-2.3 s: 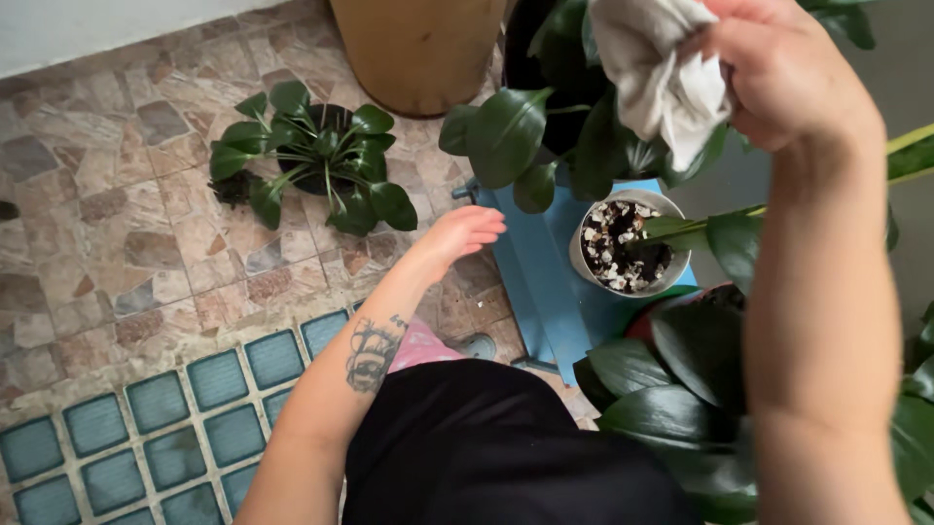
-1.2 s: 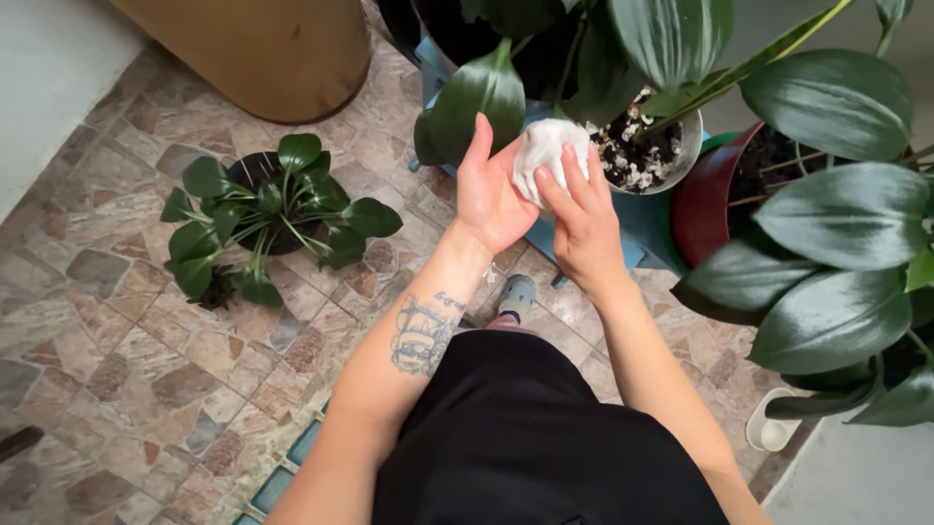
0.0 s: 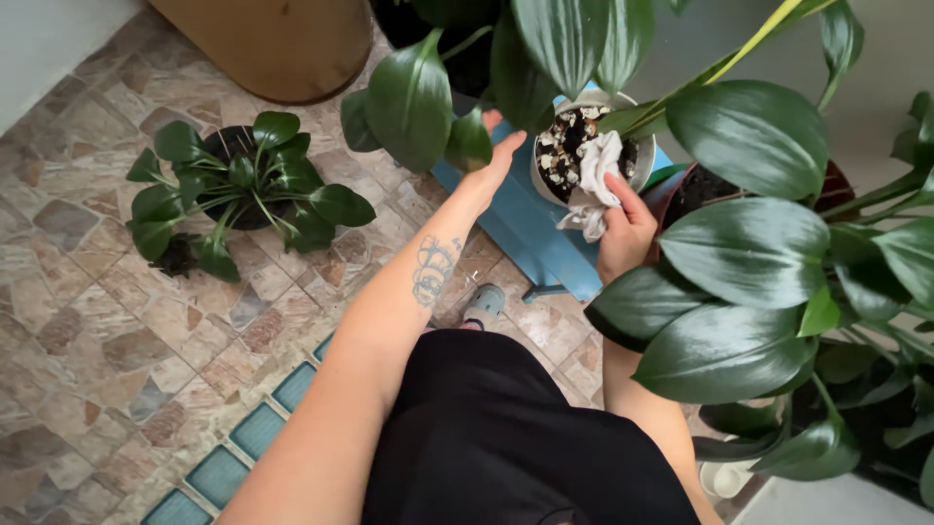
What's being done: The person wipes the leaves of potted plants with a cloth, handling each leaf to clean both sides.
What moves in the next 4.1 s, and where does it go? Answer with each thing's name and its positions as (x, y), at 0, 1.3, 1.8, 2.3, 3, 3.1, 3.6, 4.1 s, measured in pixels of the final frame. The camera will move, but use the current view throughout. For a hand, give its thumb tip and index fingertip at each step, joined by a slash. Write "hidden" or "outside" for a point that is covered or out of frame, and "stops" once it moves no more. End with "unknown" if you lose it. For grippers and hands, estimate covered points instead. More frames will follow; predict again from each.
white cloth: (595, 182) (536, 112) (520, 145) (578, 149) (539, 224) (521, 219) (400, 226) (450, 198)
left hand: (518, 135)/(502, 115) (469, 99)/(521, 89) (444, 94)/(521, 89) (446, 99)/(514, 84) (453, 152)/(473, 142) (430, 158)/(445, 154) (387, 105)/(396, 94) (361, 109)/(335, 79)
right hand: (607, 208)/(611, 174) (541, 120)/(523, 85) (532, 195)/(516, 164) (609, 152)/(604, 110) (566, 256)/(549, 226) (553, 251)/(533, 222) (429, 212)/(401, 196) (483, 179)/(460, 154)

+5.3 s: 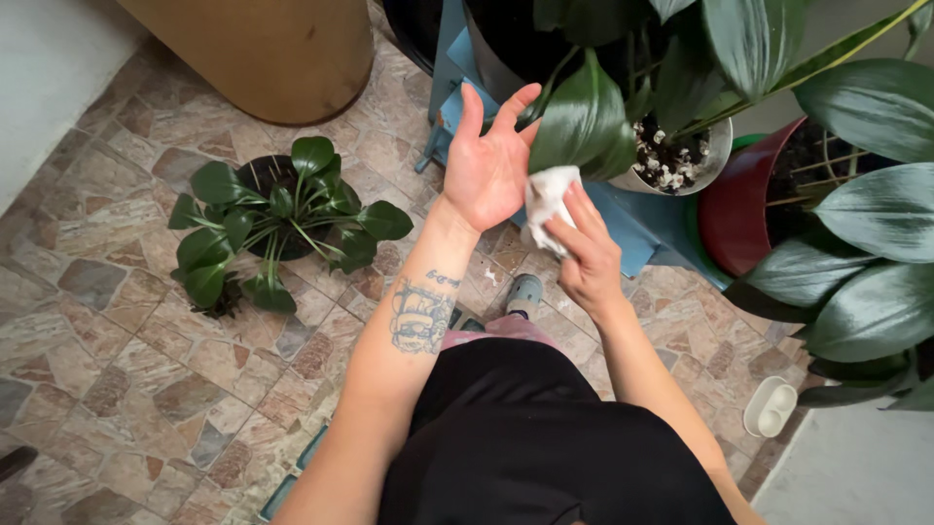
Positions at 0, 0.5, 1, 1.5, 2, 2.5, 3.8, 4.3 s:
white cloth: (549, 206) (512, 222) (601, 145) (533, 99) (488, 190) (629, 203) outside outside
left hand: (465, 88)/(540, 86) (583, 58)/(615, 81) (508, 62)/(529, 82) (458, 92)/(545, 94) (420, 117)/(514, 111) (435, 80)/(498, 83) (618, 6)/(615, 8) outside
right hand: (577, 246)/(548, 218) (540, 221)/(536, 155) (624, 147)/(642, 86) (555, 139)/(536, 96) (501, 227)/(483, 197) (655, 219)/(661, 170) outside outside

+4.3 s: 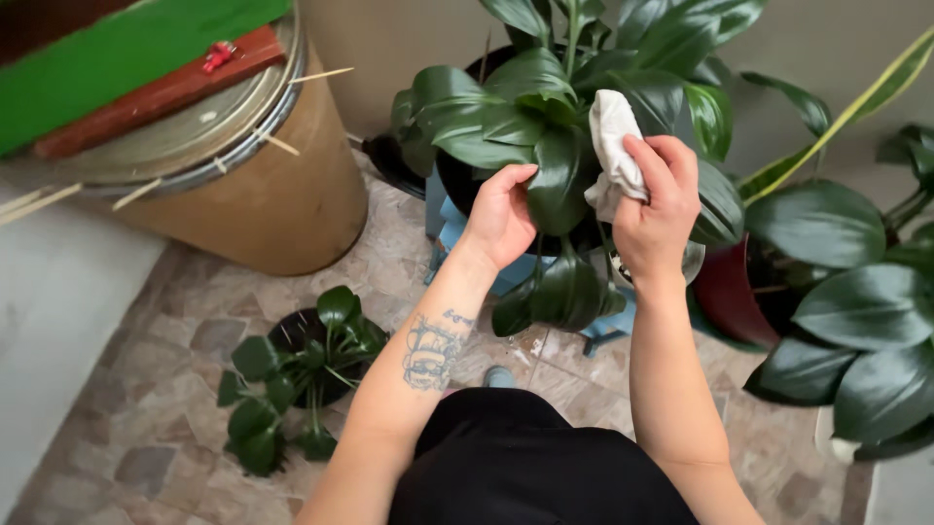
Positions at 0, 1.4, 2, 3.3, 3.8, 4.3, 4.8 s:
white cloth: (614, 150) (590, 147) (588, 225) (608, 106) (615, 148) (729, 225) (606, 91)
left hand: (530, 166)/(554, 163) (507, 133)/(594, 108) (501, 128)/(597, 113) (536, 109)/(630, 104) (505, 109)/(611, 96) (511, 125)/(617, 135) (499, 100)/(578, 135)
right hand: (638, 183)/(631, 142) (585, 155)/(581, 107) (594, 247)/(576, 208) (599, 105)/(586, 104) (619, 184)/(605, 134) (754, 205)/(684, 185) (593, 76)/(579, 86)

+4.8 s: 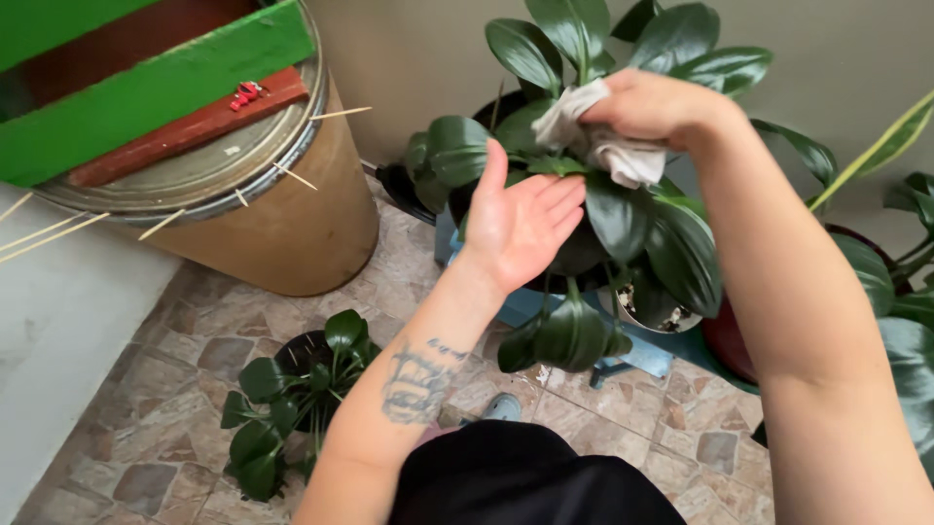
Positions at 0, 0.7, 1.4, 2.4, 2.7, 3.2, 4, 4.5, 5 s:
white cloth: (595, 131) (582, 167) (613, 304) (616, 180) (593, 185) (557, 207) (552, 334) (587, 318) (600, 290)
left hand: (490, 143)/(569, 172) (492, 121)/(584, 134) (501, 109)/(588, 138) (523, 206)/(503, 182) (533, 211)/(545, 202) (480, 161)/(563, 188) (508, 182)/(557, 185) (548, 250)/(549, 188) (555, 255)/(541, 178)
right hand: (583, 118)/(571, 125) (558, 160)/(553, 172) (627, 288)/(576, 267) (601, 148)/(584, 125) (589, 175)/(576, 153) (565, 221)/(560, 192) (556, 327)/(537, 300) (587, 295)/(562, 292) (603, 259)/(582, 222)

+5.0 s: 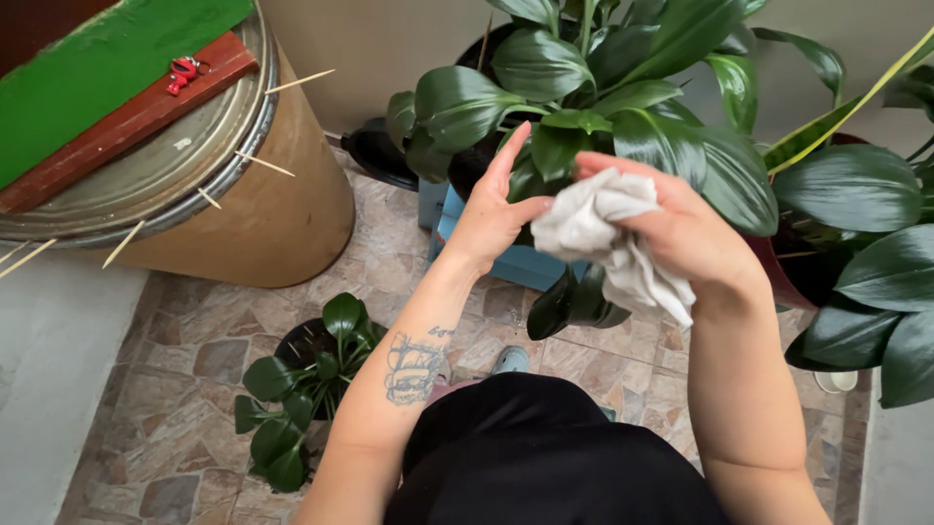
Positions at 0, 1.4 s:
white cloth: (610, 236) (530, 190)
left hand: (555, 205)/(529, 123) (441, 159)/(539, 136)
right hand: (612, 203)/(582, 166) (526, 211)/(521, 161)

